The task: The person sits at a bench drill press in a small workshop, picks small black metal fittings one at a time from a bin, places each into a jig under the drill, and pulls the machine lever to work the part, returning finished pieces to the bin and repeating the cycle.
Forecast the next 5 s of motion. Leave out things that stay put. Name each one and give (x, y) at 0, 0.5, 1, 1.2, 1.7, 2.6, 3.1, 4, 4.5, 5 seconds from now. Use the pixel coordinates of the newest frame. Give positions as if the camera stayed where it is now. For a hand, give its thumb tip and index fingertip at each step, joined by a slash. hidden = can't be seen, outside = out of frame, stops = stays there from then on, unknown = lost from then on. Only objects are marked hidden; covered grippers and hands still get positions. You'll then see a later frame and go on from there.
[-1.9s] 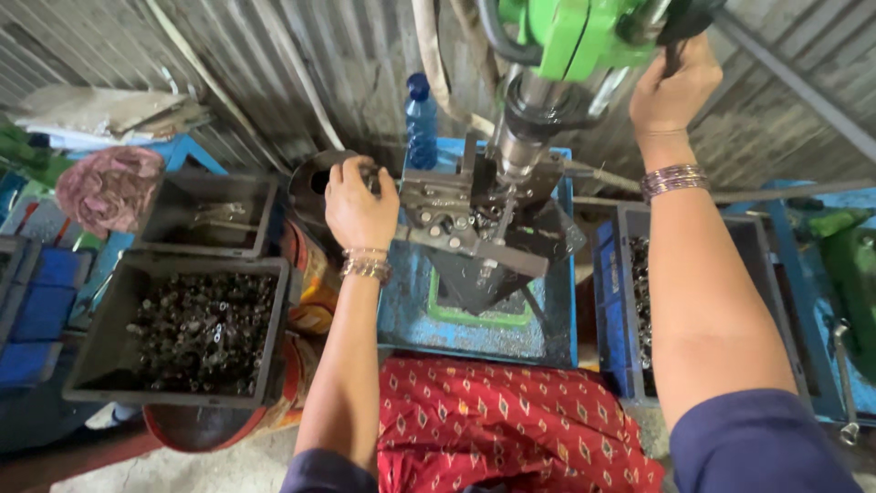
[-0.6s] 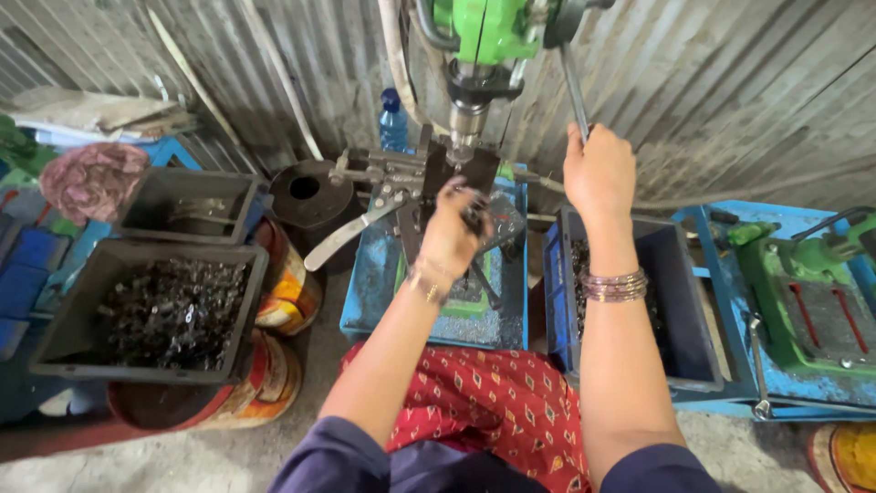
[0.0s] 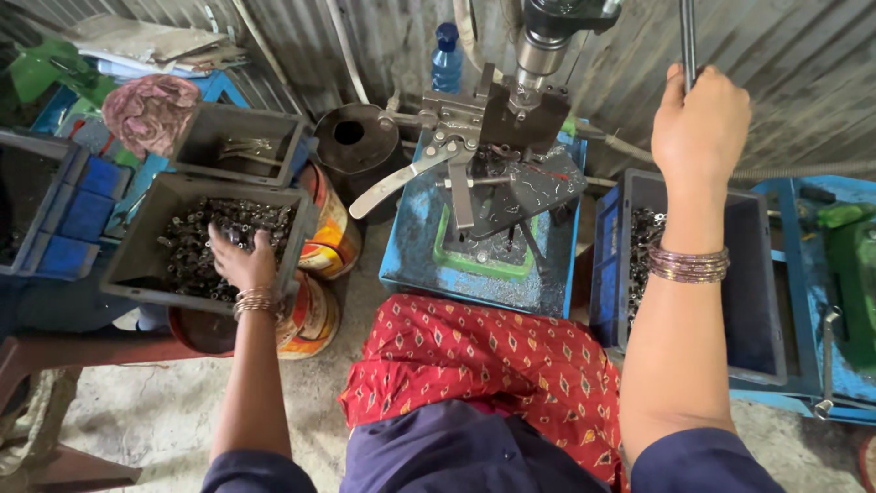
drill press feed lever: (687, 38) (674, 34) (669, 33) (668, 28) (664, 23) (665, 24) (673, 26) (684, 25) (686, 16) (679, 22)
steel toggle clamp handle: (397, 181) (397, 181) (397, 181) (397, 181) (397, 181) (397, 181) (397, 181) (431, 151) stops
left hand: (267, 221)/(209, 208) (492, 167)/(470, 137) (513, 190)/(502, 157) (508, 175)/(509, 145) (504, 171)/(508, 152) (515, 126)/(505, 123) (510, 116)/(514, 116) (437, 129)/(425, 74) (437, 132)/(427, 87) (435, 126)/(424, 87)
right hand: (679, 70)/(683, 93) (665, 71)/(673, 97) (664, 70)/(667, 99) (663, 69)/(664, 97) (659, 72)/(661, 99) (660, 65)/(661, 91) (664, 65)/(667, 98) (672, 64)/(673, 84) (674, 38)/(680, 47) (672, 34)/(677, 47)

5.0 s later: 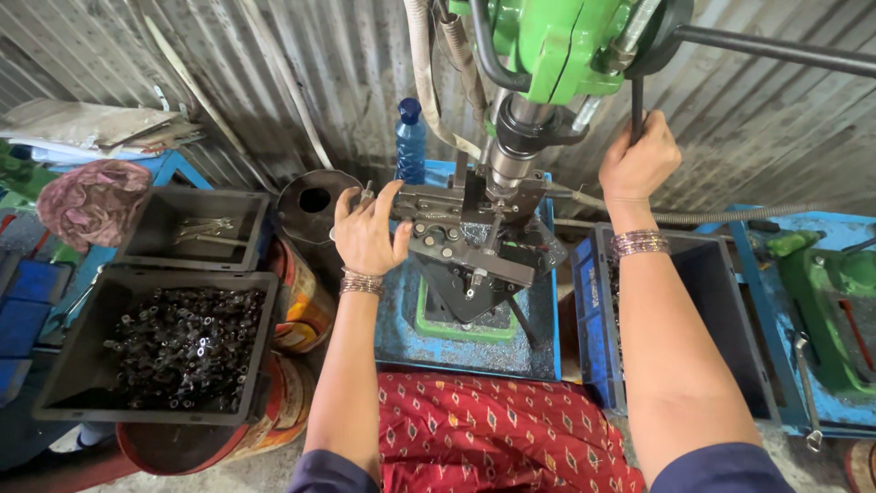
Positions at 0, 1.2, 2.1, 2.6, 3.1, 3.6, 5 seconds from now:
drill press feed lever: (637, 105) (644, 102) (636, 101) (641, 82) (631, 118) (638, 120) (640, 119)
steel toggle clamp handle: (411, 242) (409, 246) (406, 245) (406, 245) (388, 262) (382, 279) (382, 279)
handful of small black metal fittings: hidden hidden hidden hidden hidden (511, 233) (488, 223)
left hand: (413, 218)/(398, 179) (410, 218)/(397, 181) (408, 217)/(396, 182) (406, 216)/(394, 180) (394, 226)/(356, 204) (494, 204)/(501, 199) (491, 201)/(476, 202)
right hand: (632, 116)/(638, 127) (639, 113)/(644, 120) (633, 98)/(636, 103) (636, 70)/(639, 74) (633, 149)/(639, 160) (639, 161)/(647, 181) (640, 160)/(648, 186)

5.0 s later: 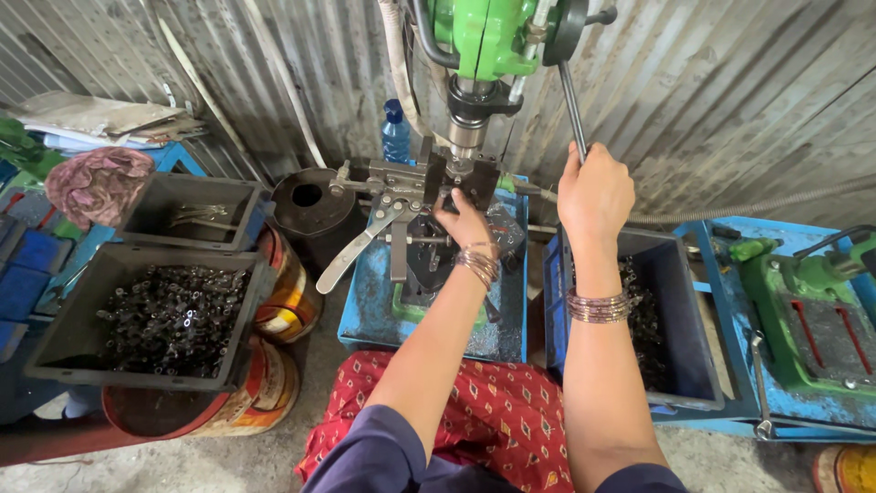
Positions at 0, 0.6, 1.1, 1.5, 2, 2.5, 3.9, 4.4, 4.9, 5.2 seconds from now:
drill press feed lever: (574, 110) (576, 112) (572, 110) (574, 103) (573, 103) (572, 102) (573, 87) (566, 115) (572, 114) (577, 111)
steel toggle clamp handle: (353, 251) (361, 237) (367, 215) (370, 219) (369, 221) (368, 220) (366, 218) (348, 237) (349, 253) (349, 253)
handful of small black metal fittings: (452, 204) (335, 218) (326, 163) (336, 166) (337, 168) (337, 170) (335, 171) (296, 211) (461, 204) (442, 302)
left hand: (453, 183)/(443, 186) (351, 211)/(327, 196) (339, 153)/(313, 142) (349, 157)/(327, 149) (350, 162)/(328, 151) (350, 164)/(330, 154) (346, 166)/(328, 155) (319, 199)/(298, 190) (459, 189)/(453, 173) (436, 305)/(444, 286)
right hand: (574, 145)/(584, 169) (576, 145)/(585, 170) (571, 134)/(576, 144) (578, 106)/(576, 120) (578, 103)/(577, 112) (577, 102)/(575, 108) (578, 68)/(576, 67) (569, 144)/(574, 151) (574, 150)/(583, 172) (577, 149)/(586, 174)

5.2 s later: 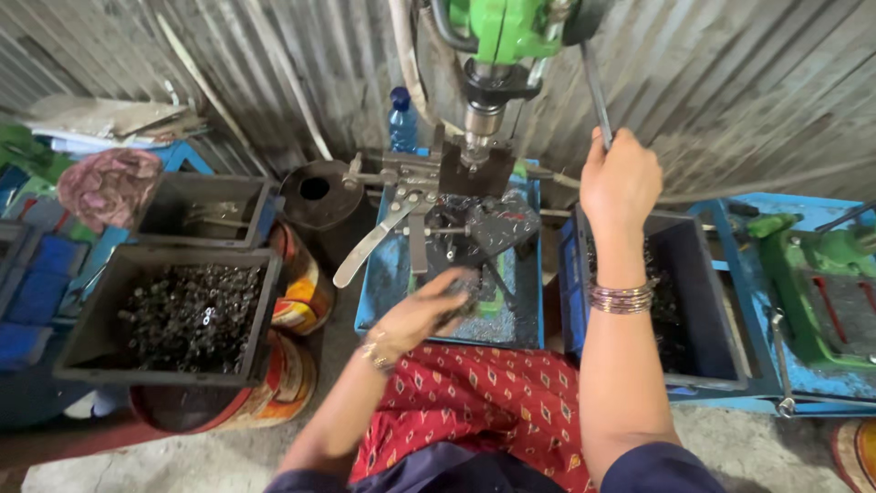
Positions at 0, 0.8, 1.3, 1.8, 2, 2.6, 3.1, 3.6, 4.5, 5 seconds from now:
steel toggle clamp handle: (367, 246) (367, 246) (367, 246) (367, 246) (367, 246) (367, 246) (379, 223) (382, 209) stops
handful of small black metal fittings: (461, 292) (485, 258) (498, 240) hidden hidden hidden hidden hidden hidden hidden
left hand: (455, 294)/(462, 275) (454, 249)/(440, 238) (512, 239)/(497, 221) (463, 179)/(462, 170) (464, 177)/(464, 175) (476, 181)/(491, 187) (367, 200)/(340, 166) (384, 186)/(380, 173) stops
right hand: (598, 131)/(607, 156) (597, 129)/(606, 153) (594, 131)/(603, 155) (593, 134)/(601, 159) (594, 134)/(601, 158) (595, 133)/(606, 157) (596, 134)/(604, 158) (591, 114)/(594, 125) (596, 90)/(594, 100) (598, 85)/(594, 92)

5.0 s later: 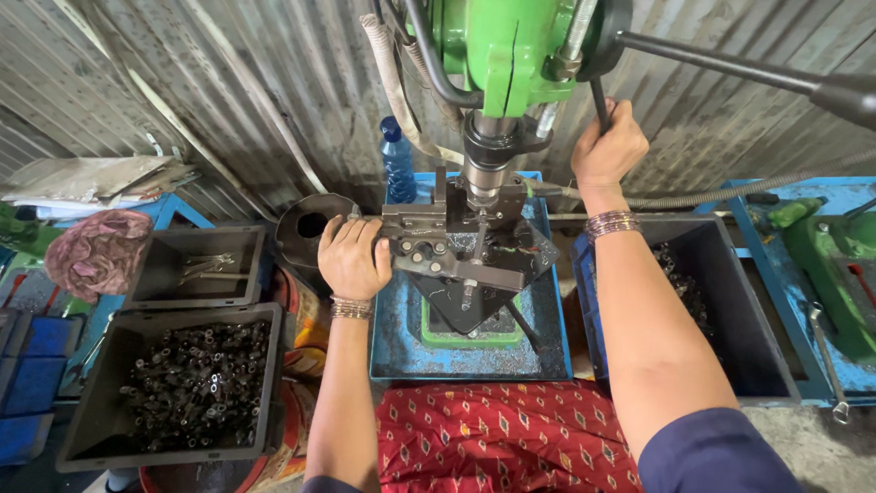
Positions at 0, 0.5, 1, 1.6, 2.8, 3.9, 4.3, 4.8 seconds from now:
drill press feed lever: (600, 104) (601, 101) (597, 95) (595, 107) (609, 118) stops
steel toggle clamp handle: (386, 260) (388, 259) (389, 258) (388, 275) (379, 319) (379, 319) (379, 319) (389, 263)
handful of small black metal fittings: hidden hidden hidden hidden hidden hidden (433, 279) (340, 218)
left hand: (386, 236)/(379, 222) (387, 235)/(381, 221) (386, 234)/(380, 221) (377, 248)/(342, 223) (470, 274)/(457, 256) (471, 210)/(453, 207) (452, 271)/(425, 251) (347, 205)/(330, 195)
right hand: (608, 102)/(604, 110) (608, 99)/(605, 104) (602, 83)/(601, 92) (601, 129)/(606, 131) (618, 160)/(629, 184) (621, 160)/(631, 184) (622, 162)/(634, 186) (615, 155)/(621, 169)

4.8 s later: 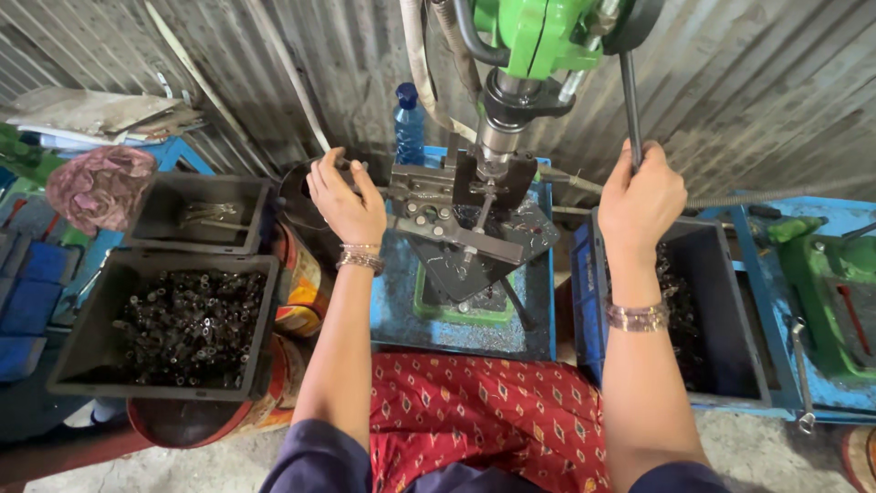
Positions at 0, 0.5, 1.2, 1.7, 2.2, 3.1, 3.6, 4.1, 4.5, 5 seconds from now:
drill press feed lever: (631, 107) (621, 92) (626, 87) (628, 84) (629, 83) (626, 81) (626, 67) (625, 111) stops
steel toggle clamp handle: (391, 222) (393, 221) (394, 223) (394, 223) (394, 224) (394, 223) (393, 223) (361, 282) (374, 259) (374, 259)
handful of small black metal fittings: (348, 173) (354, 171) (358, 175) (359, 175) (360, 176) (359, 176) (356, 176) (374, 209) (496, 209) (450, 231)
left hand: (356, 160)/(341, 148) (362, 160)/(351, 153) (366, 162)/(355, 158) (366, 163)/(356, 160) (367, 164)/(358, 161) (367, 167)/(358, 162) (365, 164)/(354, 159) (391, 215)/(374, 193) (496, 192)/(482, 182) (468, 242)/(450, 233)
right hand: (628, 141)/(632, 157) (614, 92)/(620, 119) (614, 84)/(622, 110) (624, 91)/(629, 99) (623, 89)/(628, 95) (624, 79)/(627, 80) (624, 54)/(621, 53) (630, 161)/(638, 171) stops

